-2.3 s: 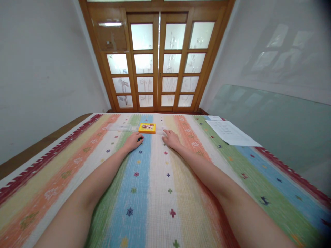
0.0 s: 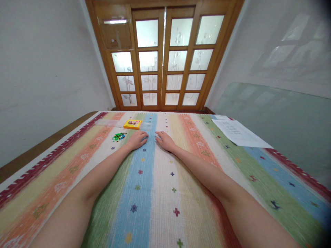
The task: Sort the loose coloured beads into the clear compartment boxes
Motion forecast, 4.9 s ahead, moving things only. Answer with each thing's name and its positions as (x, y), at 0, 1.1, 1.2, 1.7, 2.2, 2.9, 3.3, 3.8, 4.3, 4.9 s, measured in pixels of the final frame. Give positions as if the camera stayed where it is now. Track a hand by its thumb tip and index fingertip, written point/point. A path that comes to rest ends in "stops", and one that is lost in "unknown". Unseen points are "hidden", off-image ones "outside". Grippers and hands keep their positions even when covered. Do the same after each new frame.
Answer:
left hand: (146, 140)/(149, 138) (160, 148)/(162, 144) (165, 152)/(166, 144) (166, 157)/(165, 144) unknown
right hand: (157, 138)/(155, 133) (170, 149)/(168, 147) (170, 150)/(168, 146) (169, 155)/(169, 144) unknown

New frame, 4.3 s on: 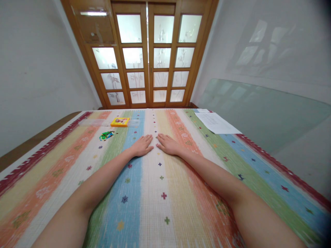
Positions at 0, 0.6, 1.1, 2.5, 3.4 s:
pile of coloured beads: (107, 136) (107, 136) (107, 136) (107, 134) (137, 138)
left hand: (153, 147)/(154, 138) (153, 147)/(154, 138) (154, 149)/(154, 138) (111, 132)/(107, 129) (142, 140)/(143, 134)
right hand: (156, 146)/(156, 137) (156, 147)/(156, 137) (156, 148)/(156, 137) (160, 139)/(159, 133) (160, 140)/(158, 134)

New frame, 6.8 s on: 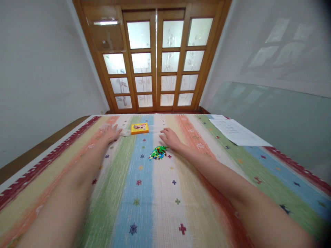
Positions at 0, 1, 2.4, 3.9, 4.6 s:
yellow plastic box with picture lid: (140, 128) (158, 131) (177, 132) stops
clear plastic box: hidden (143, 131) (159, 132) (169, 142) (168, 141)
right hand: (161, 135)/(161, 132) (161, 137)/(161, 129) (187, 135)/(185, 128) (172, 144)/(169, 138) (180, 135)/(179, 127)

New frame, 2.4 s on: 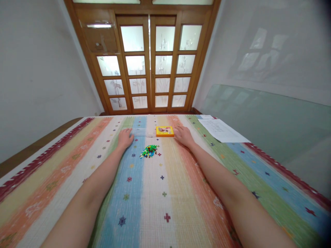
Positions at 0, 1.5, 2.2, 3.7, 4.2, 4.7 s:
clear plastic box: (146, 128) (146, 128) hidden (180, 132) stops
clear plastic box: (149, 132) (156, 140) (155, 139) (150, 139) stops
left hand: (132, 135)/(131, 130) (159, 142)/(155, 130) (158, 144)/(155, 129) (149, 142)/(151, 141) stops
right hand: (176, 134)/(175, 128) (161, 142)/(158, 137) (168, 134)/(167, 127) (184, 135)/(182, 134) (184, 137)/(182, 137) (168, 137)/(165, 131)

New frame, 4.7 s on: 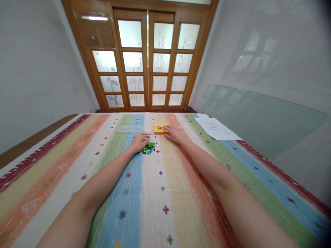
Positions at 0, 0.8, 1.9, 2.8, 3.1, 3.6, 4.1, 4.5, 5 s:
left hand: (149, 140)/(150, 139) (149, 140)/(150, 139) (148, 140)/(150, 139) (145, 134)/(143, 127) (145, 133)/(142, 126) (147, 134)/(143, 126) (145, 137)/(145, 127) (143, 133)/(139, 125) (135, 132)/(136, 128)
right hand: (166, 134)/(163, 129) (167, 124)/(166, 123) (160, 135)/(159, 134) (148, 134)/(147, 129) (146, 134)/(145, 130) (150, 131)/(148, 128) (153, 127)/(153, 124) (146, 135)/(146, 133) (150, 134)/(150, 134)

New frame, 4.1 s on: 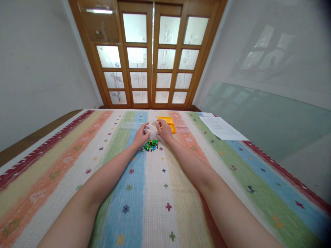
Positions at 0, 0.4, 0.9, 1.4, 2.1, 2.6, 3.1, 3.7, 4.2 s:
left hand: (149, 134)/(149, 124) (147, 130)/(143, 122) (139, 129)/(140, 125) (140, 132)/(141, 128) (135, 130)/(136, 126) (136, 131)/(134, 125) (136, 128)/(135, 127) (139, 126)/(135, 124) (138, 125)/(136, 122)
right hand: (157, 124)/(157, 121) (150, 132)/(149, 130) (154, 131)/(154, 132) (154, 131)/(153, 132) (143, 130)/(141, 127) (140, 129)/(141, 126) (140, 127)/(141, 127) (148, 133)/(143, 127) (140, 124)/(140, 126)

